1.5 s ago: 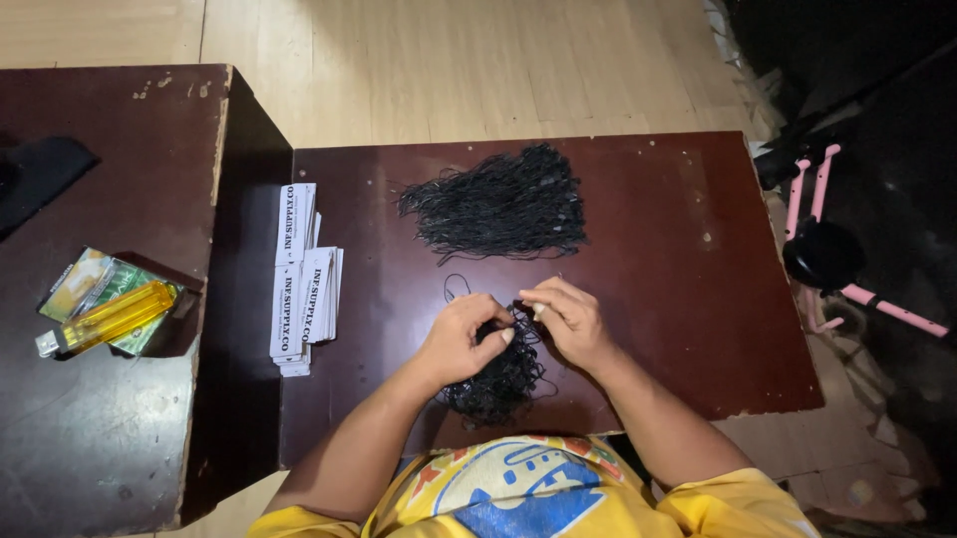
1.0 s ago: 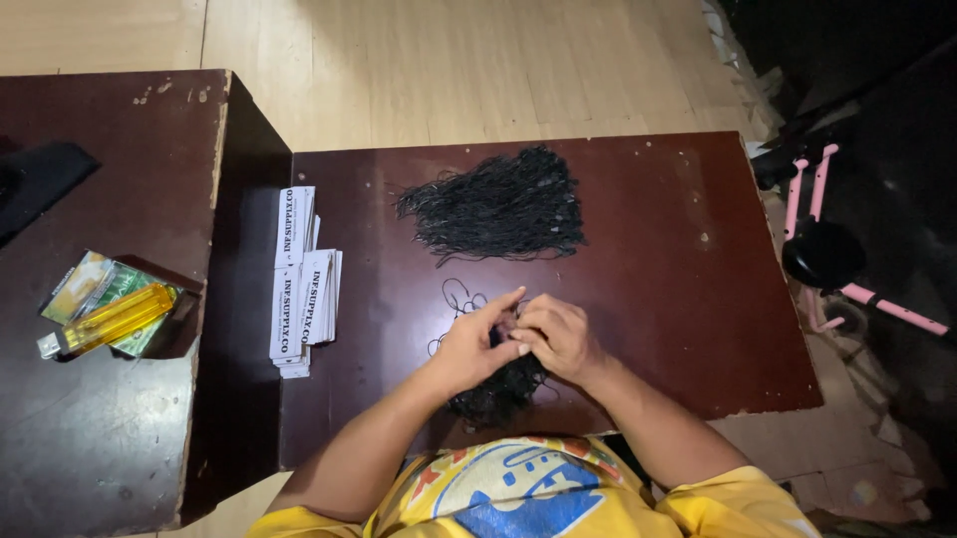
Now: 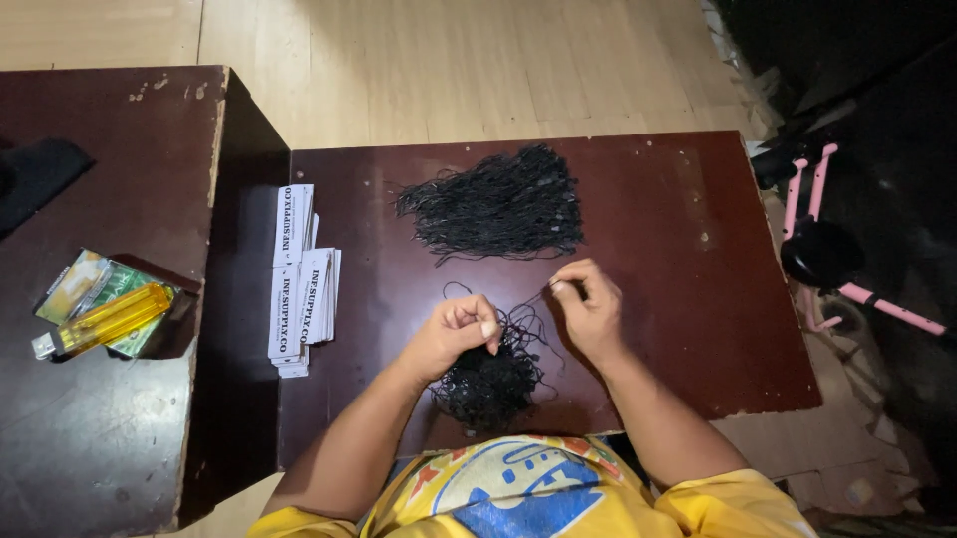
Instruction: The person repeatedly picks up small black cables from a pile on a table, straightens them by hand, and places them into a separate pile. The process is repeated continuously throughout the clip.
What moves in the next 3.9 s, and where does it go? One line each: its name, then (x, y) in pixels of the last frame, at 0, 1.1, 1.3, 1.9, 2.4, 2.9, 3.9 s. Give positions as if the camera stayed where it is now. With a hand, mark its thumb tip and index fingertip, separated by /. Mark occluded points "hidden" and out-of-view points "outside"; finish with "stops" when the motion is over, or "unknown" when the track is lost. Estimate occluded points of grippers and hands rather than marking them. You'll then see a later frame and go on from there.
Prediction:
thin black cable: (526, 302) (525, 282) (520, 284) (509, 266) stops
left hand: (498, 326)/(496, 331) (483, 323)/(491, 314) (499, 319)/(494, 270) (450, 275)/(450, 278) (434, 274)/(435, 270) (459, 324)/(463, 327) (444, 284)/(446, 272)
right hand: (557, 281)/(558, 280) (577, 266)/(580, 262) (544, 289)/(544, 292) (575, 261)/(577, 261) (579, 262)/(574, 256) (579, 265)/(575, 257) (580, 271)/(570, 264)

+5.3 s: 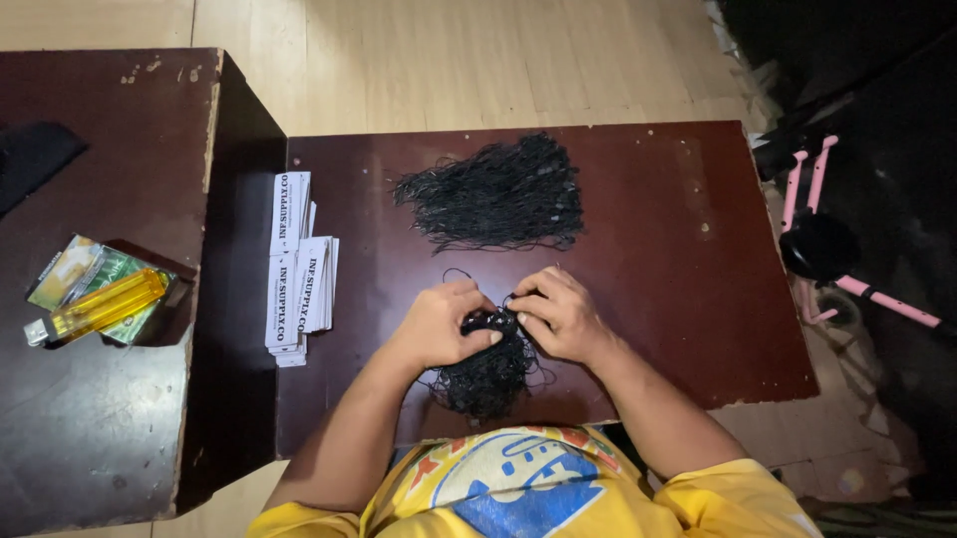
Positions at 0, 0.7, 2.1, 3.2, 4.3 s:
thin black cable: hidden (500, 298) (539, 278) (505, 263) (506, 260)
left hand: (497, 336)/(491, 314) (491, 307)/(496, 292) (498, 307)/(499, 314) (436, 273)/(431, 272) (437, 272)/(434, 271)
right hand: (517, 313)/(510, 309) (506, 313)/(501, 310) (592, 250)/(589, 245) (578, 259)/(576, 254) (576, 261)/(573, 256)

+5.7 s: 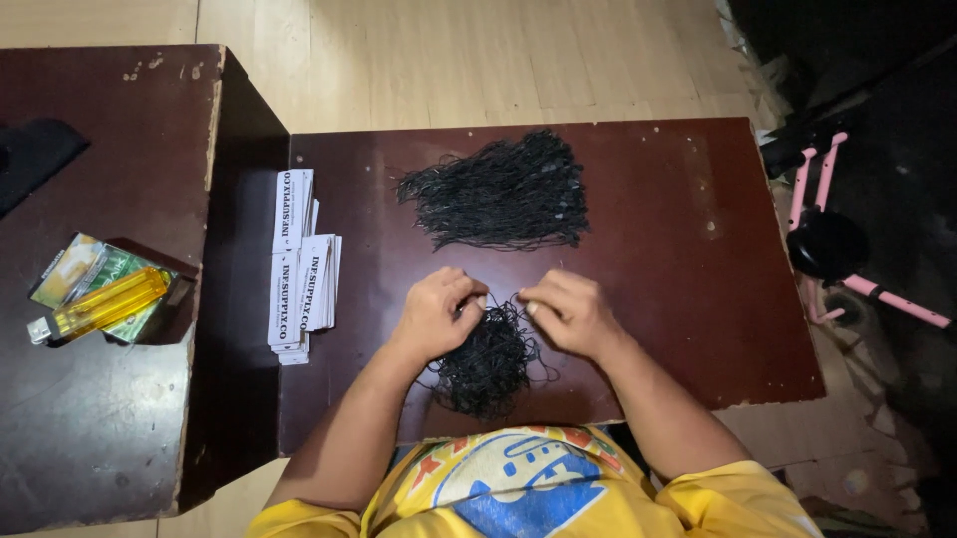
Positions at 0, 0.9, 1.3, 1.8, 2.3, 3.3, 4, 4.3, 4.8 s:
thin black cable: hidden hidden hidden hidden (517, 303) (532, 291) (529, 291) (528, 276) (505, 265)
left hand: (483, 301)/(487, 297) (509, 316)/(515, 303) (492, 297)/(499, 288) (509, 314)/(509, 283) (519, 321)/(514, 286) (509, 343)/(507, 336) (494, 337)/(489, 334) (475, 316)/(475, 315) (439, 271)/(431, 273)
right hand: (529, 302)/(520, 298) (521, 307)/(516, 310) (506, 321)/(513, 321) (518, 309)/(513, 312) (528, 297)/(520, 298) (564, 263)/(562, 258) (577, 259)/(575, 251) (576, 256)/(576, 252) (573, 263)/(570, 257)

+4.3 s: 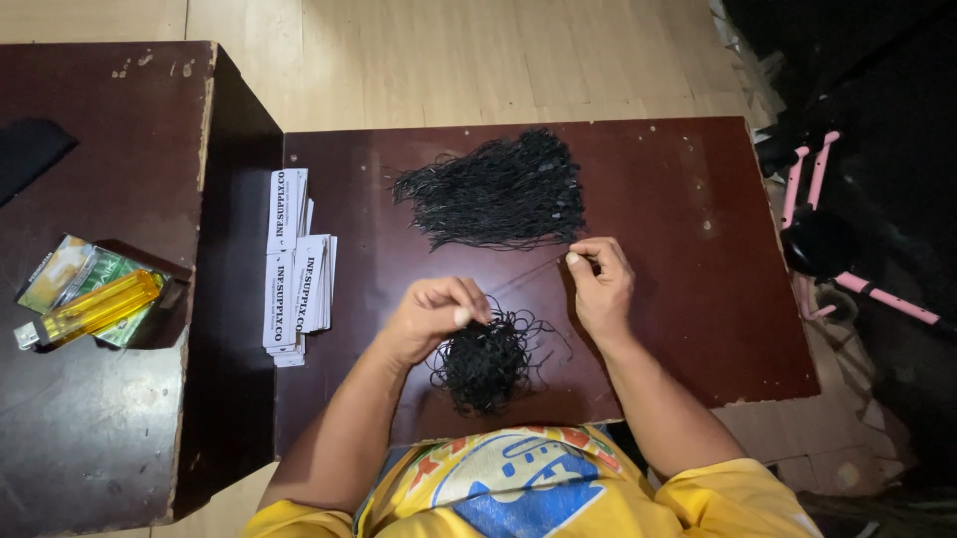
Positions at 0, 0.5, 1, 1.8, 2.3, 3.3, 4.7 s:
thin black cable: (526, 275) (503, 264) (506, 262) (503, 252) (504, 248) hidden hidden
left hand: (474, 315)/(474, 315) (437, 271)/(429, 272) (439, 274)/(446, 270) (468, 284)/(470, 272) (489, 302)/(493, 275) (486, 298)/(488, 293) (502, 332)/(496, 330)
right hand: (574, 255)/(574, 250) (571, 262)/(568, 256) (585, 257)/(574, 254) (556, 274)/(548, 259) (522, 295)/(513, 267) (513, 316)/(505, 302) (541, 280)/(535, 279)

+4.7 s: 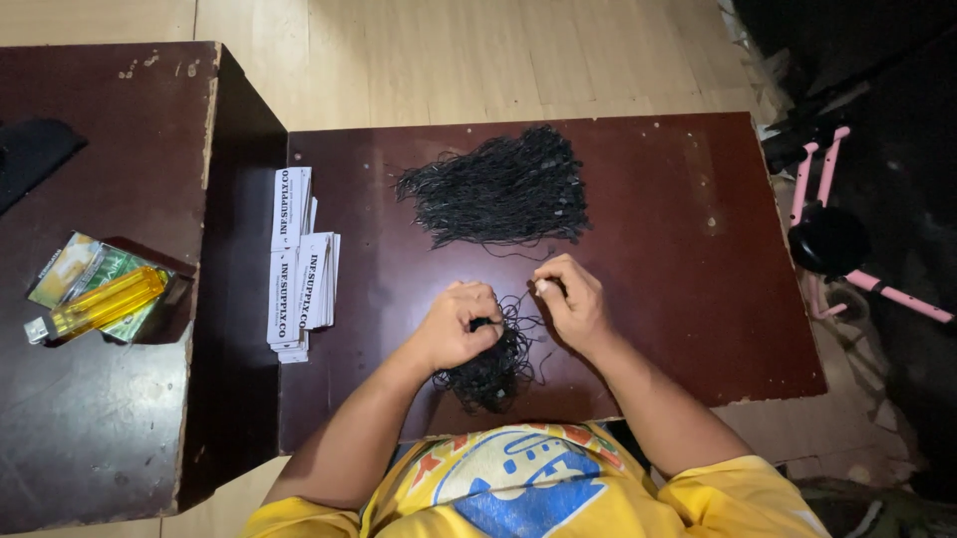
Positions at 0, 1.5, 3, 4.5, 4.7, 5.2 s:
thin black cable: (522, 296) (539, 282) (520, 264) (511, 255) stops
left hand: (504, 329)/(498, 327) (501, 321)/(500, 322) (466, 277)/(468, 284) (473, 284)/(467, 247) (472, 283)/(464, 247) (508, 315)/(509, 284)
right hand: (543, 277)/(537, 276) (580, 256)/(574, 251) (586, 251)/(582, 244) (567, 258)/(563, 253) (564, 261)/(568, 255) (531, 287)/(527, 284)

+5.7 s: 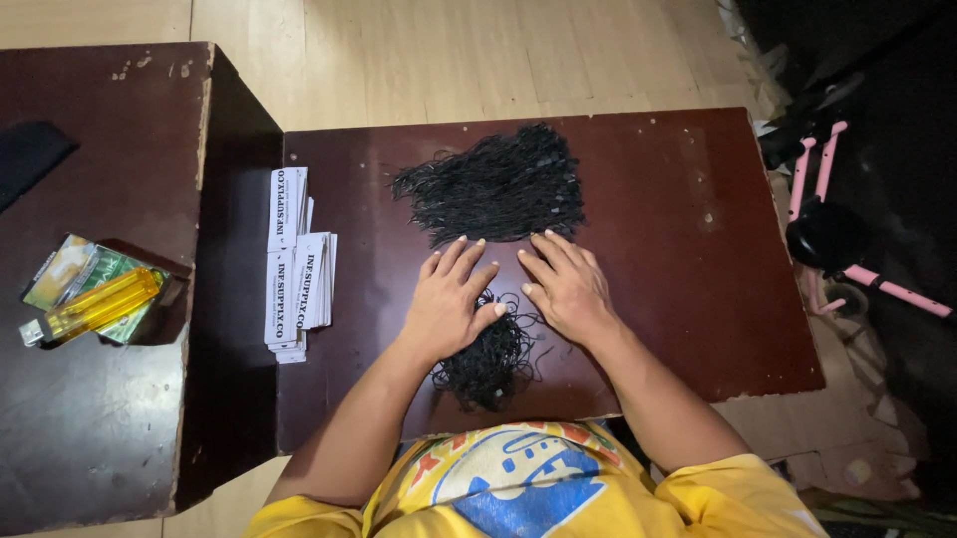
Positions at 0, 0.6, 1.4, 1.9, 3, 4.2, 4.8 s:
bundle of straight black cables: (495, 185) (495, 185) (505, 187) (505, 192) (505, 205) (499, 192) (501, 193)
left hand: (508, 308)/(496, 268) (476, 283)/(472, 264) (483, 227)/(446, 165) (485, 221)/(449, 157) (484, 219)/(458, 162) (485, 250)/(468, 166) (488, 242)/(462, 163)
right hand: (524, 284)/(520, 254) (544, 270)/(547, 254) (541, 154)/(541, 117) (519, 174)/(516, 136) (512, 181)/(508, 158) (518, 230)/(507, 155) (537, 248)/(517, 170)

